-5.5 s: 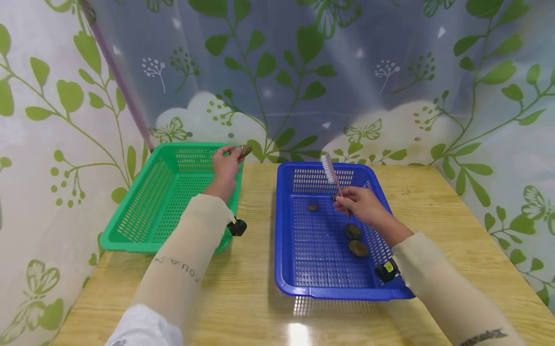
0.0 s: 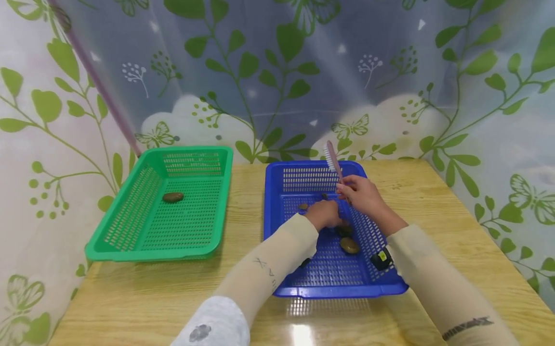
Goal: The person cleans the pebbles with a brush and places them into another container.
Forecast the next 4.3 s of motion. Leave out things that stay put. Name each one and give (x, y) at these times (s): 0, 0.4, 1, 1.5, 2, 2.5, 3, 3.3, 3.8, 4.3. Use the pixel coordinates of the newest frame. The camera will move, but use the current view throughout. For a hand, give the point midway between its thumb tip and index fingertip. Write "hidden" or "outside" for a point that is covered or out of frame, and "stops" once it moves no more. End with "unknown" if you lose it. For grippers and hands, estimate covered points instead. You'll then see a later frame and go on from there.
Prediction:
pink brush with white bristles: (336, 163) (336, 165) (337, 165) (337, 164) (334, 166) (327, 170) (323, 178) (321, 178) (322, 177) (330, 173)
dark round pebble: (344, 229) (344, 230) (345, 227) (329, 205) (317, 182) (312, 176) stops
left hand: (338, 216) (340, 224) (342, 223) (328, 203) (315, 178) (307, 172) stops
right hand: (336, 183) (336, 184) (336, 184) (336, 183) (334, 185) (331, 190) (328, 193) (327, 195) (328, 195) (331, 191)

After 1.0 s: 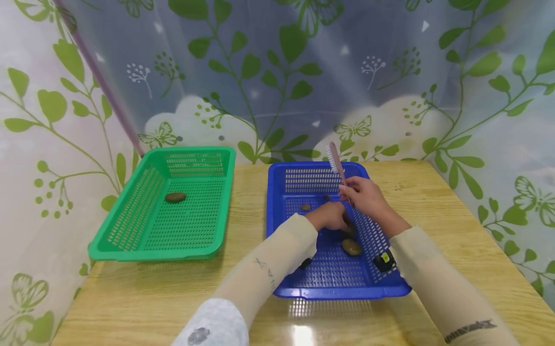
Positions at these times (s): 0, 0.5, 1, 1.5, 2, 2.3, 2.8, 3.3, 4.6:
pink brush with white bristles: (339, 166) (340, 165) (337, 166) (330, 171) (325, 179) (323, 179) (324, 178) (333, 173) (327, 177)
dark round pebble: (348, 228) (331, 206) (320, 183) (314, 177) stops
left hand: (344, 224) (331, 204) (317, 178) (310, 172) stops
right hand: (339, 184) (338, 184) (336, 186) (333, 190) (330, 194) stops

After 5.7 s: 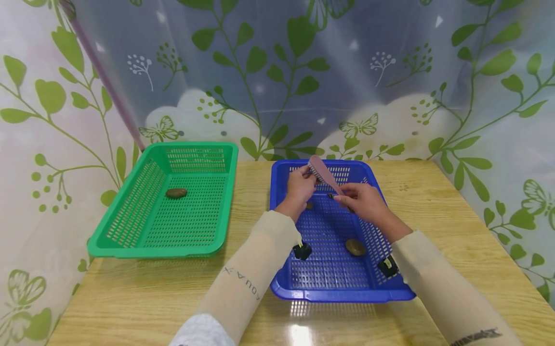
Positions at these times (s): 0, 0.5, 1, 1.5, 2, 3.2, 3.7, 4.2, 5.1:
pink brush with white bristles: (328, 177) (331, 175) (335, 170) (328, 175) (331, 175) (333, 168) (330, 171) (340, 171) (328, 174)

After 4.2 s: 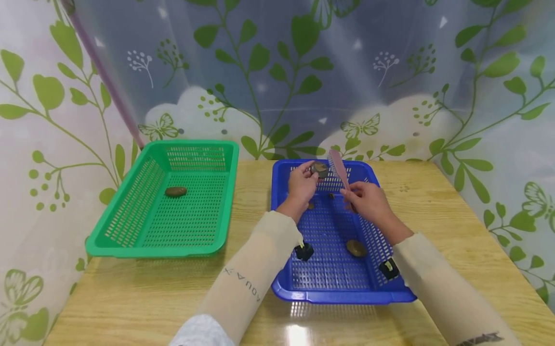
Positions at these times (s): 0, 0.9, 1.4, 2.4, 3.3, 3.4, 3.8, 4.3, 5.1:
pink brush with white bristles: (341, 171) (329, 174) (337, 173) (330, 174) (336, 168) (334, 169) (329, 171) (330, 174) (336, 170)

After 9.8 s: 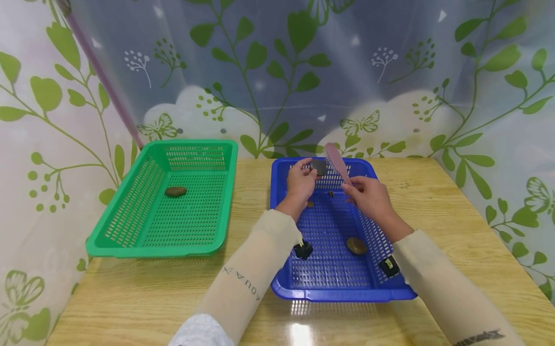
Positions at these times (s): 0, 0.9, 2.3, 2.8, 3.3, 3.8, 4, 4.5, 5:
pink brush with white bristles: (339, 165) (337, 168) (328, 171) (338, 169) stops

